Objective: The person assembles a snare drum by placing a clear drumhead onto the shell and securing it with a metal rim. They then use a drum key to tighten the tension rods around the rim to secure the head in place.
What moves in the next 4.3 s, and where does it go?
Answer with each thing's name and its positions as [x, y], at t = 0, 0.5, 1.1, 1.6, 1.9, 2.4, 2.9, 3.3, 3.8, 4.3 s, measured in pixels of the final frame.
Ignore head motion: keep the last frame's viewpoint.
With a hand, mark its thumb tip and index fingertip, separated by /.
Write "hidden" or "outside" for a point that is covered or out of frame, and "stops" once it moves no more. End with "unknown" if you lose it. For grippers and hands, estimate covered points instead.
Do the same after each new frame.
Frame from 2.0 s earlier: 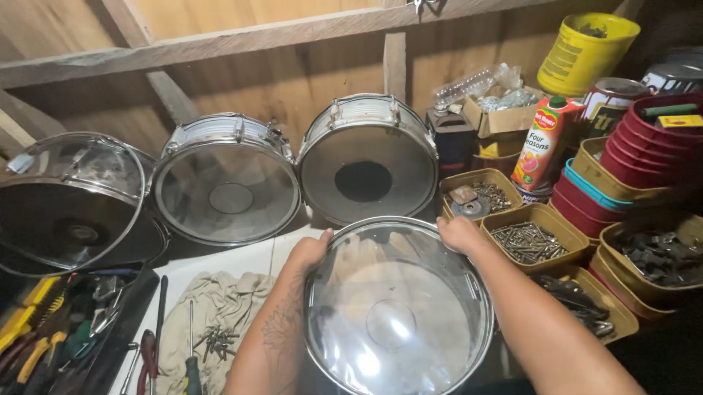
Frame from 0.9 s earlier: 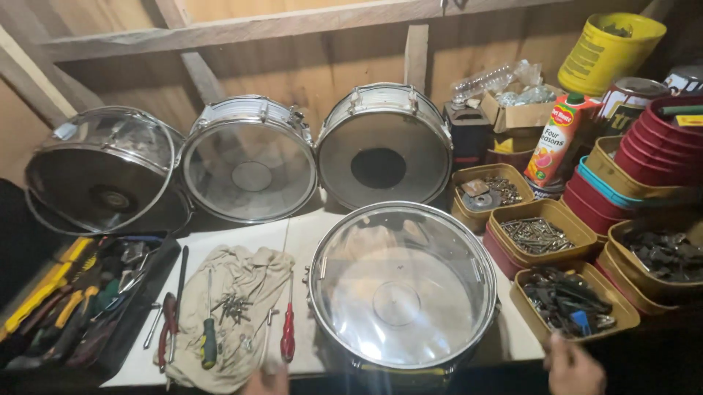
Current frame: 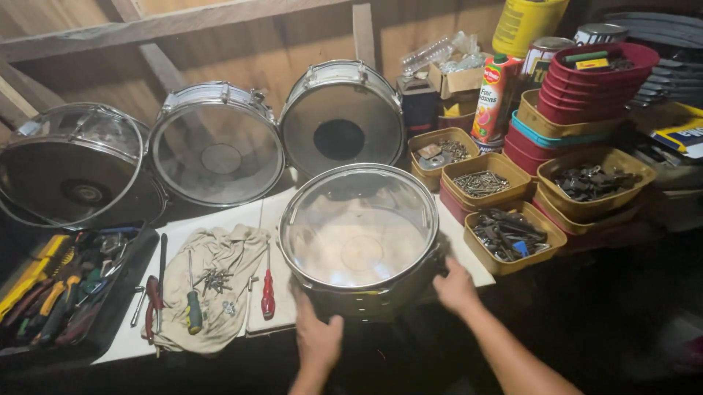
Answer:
snare drum with clear head and metal rim: [359, 236] [340, 228] [342, 227] [348, 228] [348, 227] [346, 227] [345, 226] [346, 224] stops
left hand: [335, 320]/[292, 280] [297, 306]/[278, 294] [325, 316]/[293, 296] [290, 284]/[290, 292] [308, 265]/[315, 281] [314, 263]/[320, 282] [314, 263]/[321, 281] [280, 257]/[275, 269] [262, 212]/[261, 230] [263, 209]/[264, 228]
right hand: [439, 277]/[437, 268] [430, 294]/[430, 287] [414, 274]/[421, 250] [421, 256]/[417, 268] [407, 233]/[416, 242] [407, 231]/[419, 245] [416, 222]/[431, 220] [422, 201]/[435, 201] [408, 172]/[424, 189] [409, 175]/[427, 191]

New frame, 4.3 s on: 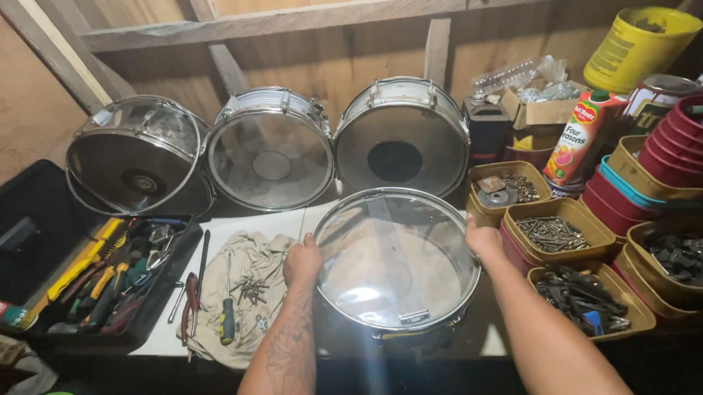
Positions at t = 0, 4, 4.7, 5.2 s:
left hand: [307, 236]/[305, 253] [306, 239]/[307, 251] [318, 278]/[291, 274] [358, 312]/[352, 334]
right hand: [468, 215]/[484, 234] [538, 346]/[551, 331] [468, 258]/[488, 247] [454, 291]/[474, 314]

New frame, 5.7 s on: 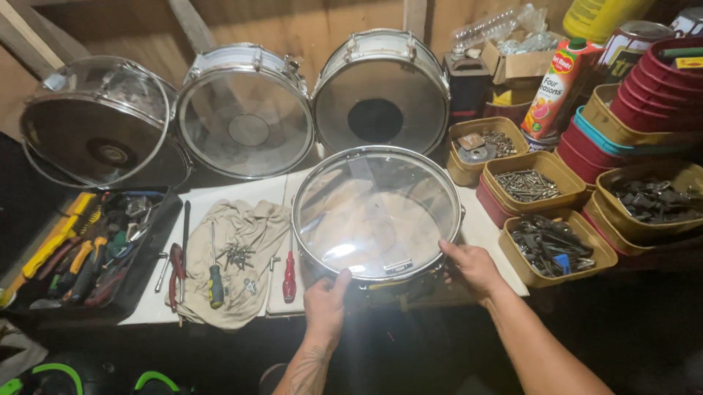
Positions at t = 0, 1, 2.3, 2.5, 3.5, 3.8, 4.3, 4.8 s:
left hand: [346, 270]/[337, 298] [286, 225]/[274, 230] [293, 215]/[291, 213] [294, 214]/[293, 213] [303, 169]/[296, 188] stops
right hand: [440, 242]/[450, 261] [435, 261]/[446, 257] [434, 263]/[449, 257] [435, 267]/[446, 262] [425, 143]/[439, 159] [427, 149]/[438, 165] stops

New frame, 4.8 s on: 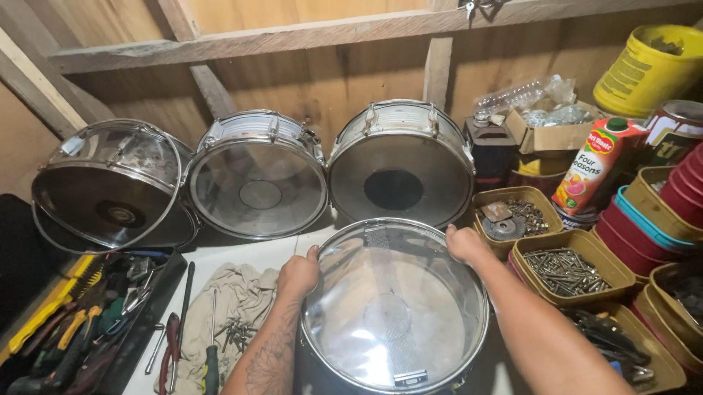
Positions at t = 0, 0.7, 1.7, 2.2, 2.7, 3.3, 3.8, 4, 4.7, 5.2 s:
left hand: [314, 246]/[303, 268] [300, 268]/[300, 277] [330, 356]/[318, 358] [345, 368]/[342, 394] [347, 370]/outside [346, 359]/[334, 393] [342, 355]/[337, 368] [333, 350]/[330, 364] [307, 268]/[300, 282] [308, 271]/[301, 286]
right hand: [451, 225]/[460, 243] [464, 248]/[472, 254] [520, 328]/[517, 344] [469, 341]/[471, 361] [470, 341]/[477, 360] [474, 338]/[480, 368] [473, 339]/[480, 358] [475, 337]/[483, 362] [465, 242]/[478, 254] [466, 244]/[481, 258]

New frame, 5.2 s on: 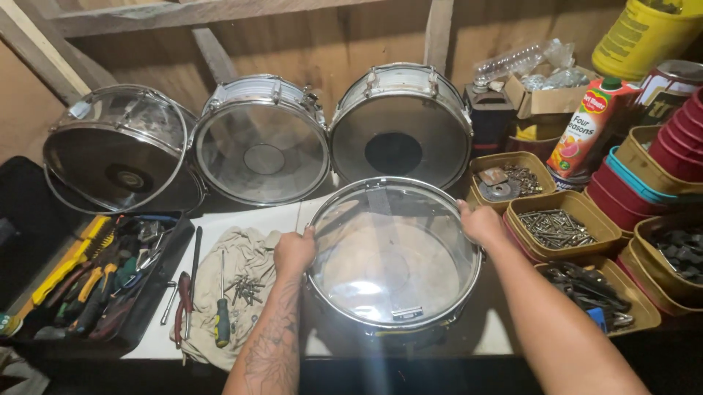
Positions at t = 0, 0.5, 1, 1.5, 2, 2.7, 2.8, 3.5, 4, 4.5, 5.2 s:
left hand: [310, 227]/[303, 243] [308, 227]/[302, 240] [306, 231]/[295, 235] [302, 255]/[301, 247] [306, 256]/[305, 254] [304, 255]/[304, 259] [305, 254]/[304, 258] [224, 285]/[227, 278] [234, 298]/[238, 293] [238, 291]/[244, 283] [235, 294]/[239, 282]
right hand: [460, 202]/[474, 217] [460, 203]/[476, 220] [461, 210]/[474, 213] [472, 235]/[474, 226] [478, 251]/[478, 248] [483, 250]/[482, 248] [482, 251]/[480, 248] [517, 280]/[505, 283] [520, 309]/[508, 312] [534, 337]/[524, 339] [516, 350]/[509, 356]

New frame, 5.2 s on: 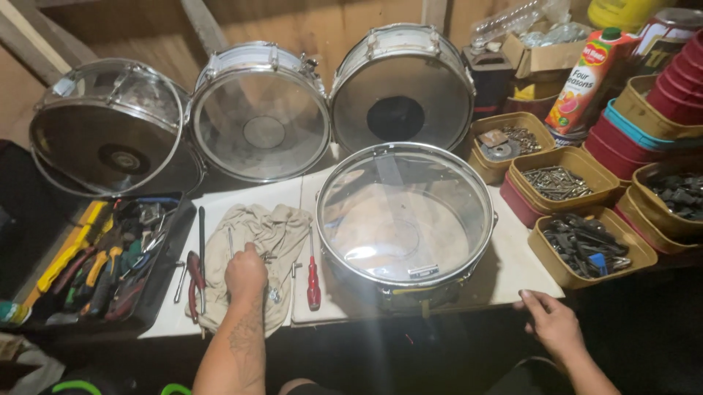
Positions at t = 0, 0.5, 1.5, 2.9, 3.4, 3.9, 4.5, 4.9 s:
small bunch of metal tension rods: [261, 258] [259, 253] [388, 297] [385, 292] [389, 292] [387, 293] [384, 295] hidden
left hand: [248, 263]/[251, 253] [272, 254]/[257, 245] [396, 296]/[393, 284] [391, 290]/[390, 286] [386, 298]/[396, 280] [390, 295]/[393, 278] [390, 293]/[370, 299] [388, 292]/[375, 300]
right hand: [525, 293]/[517, 301] [511, 294]/[504, 303] [504, 306]/[500, 304] [394, 318]/[411, 325] [391, 316]/[409, 327] [393, 316]/[407, 327] [383, 303]/[404, 327] [391, 308]/[404, 325]

